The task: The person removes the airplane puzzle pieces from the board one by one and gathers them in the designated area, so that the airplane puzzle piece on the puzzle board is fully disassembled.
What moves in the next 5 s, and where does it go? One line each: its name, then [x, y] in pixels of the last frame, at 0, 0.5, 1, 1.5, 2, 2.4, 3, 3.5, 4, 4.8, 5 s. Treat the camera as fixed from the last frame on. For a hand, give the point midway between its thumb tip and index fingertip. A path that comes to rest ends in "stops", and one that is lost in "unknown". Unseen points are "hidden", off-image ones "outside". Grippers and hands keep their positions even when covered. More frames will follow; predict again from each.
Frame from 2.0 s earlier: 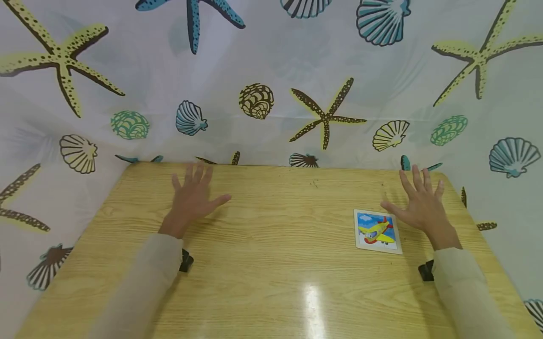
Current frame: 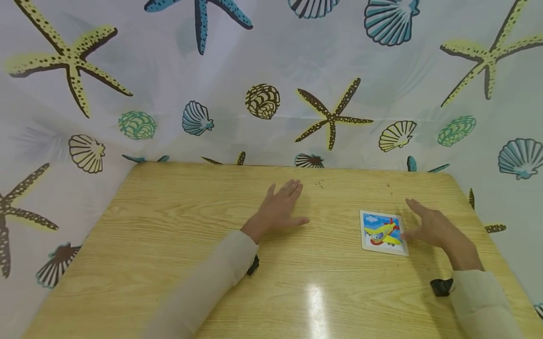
white airplane puzzle board: [384, 233] [384, 233] [384, 233] [384, 233] [384, 233] [383, 233] [382, 234] [373, 232] [361, 231] [337, 231] [331, 231]
left hand: [288, 198] [305, 202] [317, 209] unknown
right hand: [374, 212] [374, 216] [372, 221] [373, 226] [373, 227] [373, 229] [372, 230] [364, 229] [353, 227] [333, 226] [329, 226]

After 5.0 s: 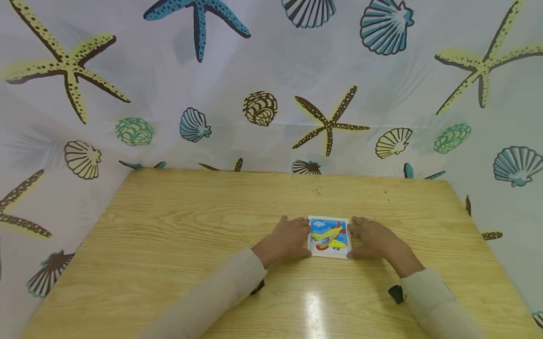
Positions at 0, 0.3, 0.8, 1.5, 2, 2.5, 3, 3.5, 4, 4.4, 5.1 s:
white airplane puzzle board: [329, 237] [323, 238] [314, 240] [307, 243] stops
blue puzzle piece with white cloud: [317, 225] [317, 225] [317, 225] [317, 225] [317, 225] [317, 225] [317, 225] [299, 229] stops
left hand: [293, 234] [287, 235] [279, 237] [273, 240] [275, 237] [274, 229] [276, 223] [279, 228] stops
right hand: [326, 232] [320, 233] [312, 234] [307, 236] [301, 236] [287, 244] stops

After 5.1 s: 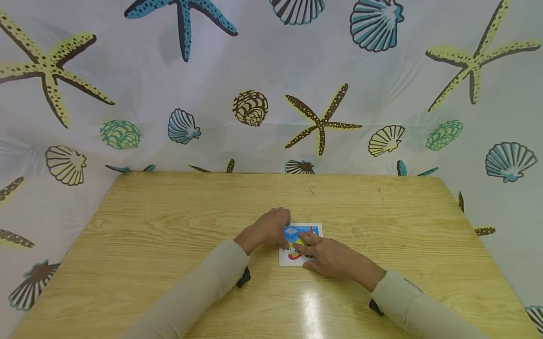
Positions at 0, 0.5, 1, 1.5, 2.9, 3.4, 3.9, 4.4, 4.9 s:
blue puzzle piece with white cloud: [290, 233] [290, 233] [290, 234] [287, 232] [245, 227] [230, 227] [223, 229] stops
left hand: [274, 230] [275, 229] [274, 220] [271, 220] [234, 214] [220, 214] stops

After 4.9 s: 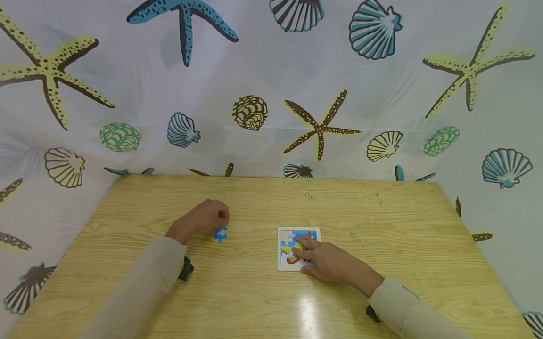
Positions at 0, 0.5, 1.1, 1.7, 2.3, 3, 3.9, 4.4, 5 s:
left hand: [217, 218] [227, 218] [244, 215] [268, 218] [278, 230] [279, 232] [281, 229] [281, 223] [274, 221]

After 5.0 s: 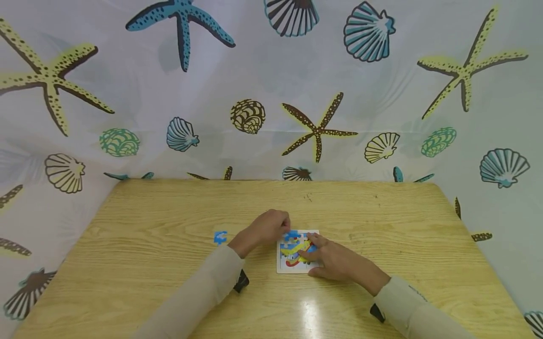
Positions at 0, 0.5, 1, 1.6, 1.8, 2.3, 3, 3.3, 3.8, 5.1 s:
blue sky puzzle piece: [291, 235] [277, 235] [260, 234] [244, 235] [242, 235] stops
left hand: [273, 223] [259, 223] [244, 221] [231, 222] [228, 222] [227, 224] [228, 222] [231, 222] [235, 219] [283, 229]

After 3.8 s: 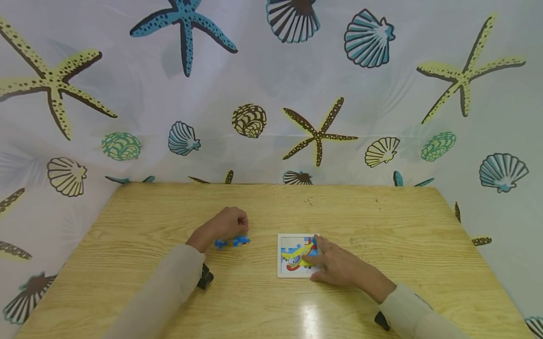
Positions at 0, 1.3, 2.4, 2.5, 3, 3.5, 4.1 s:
left hand: [236, 223] [284, 232] [292, 238] [292, 237] [292, 238] [293, 237] [294, 230]

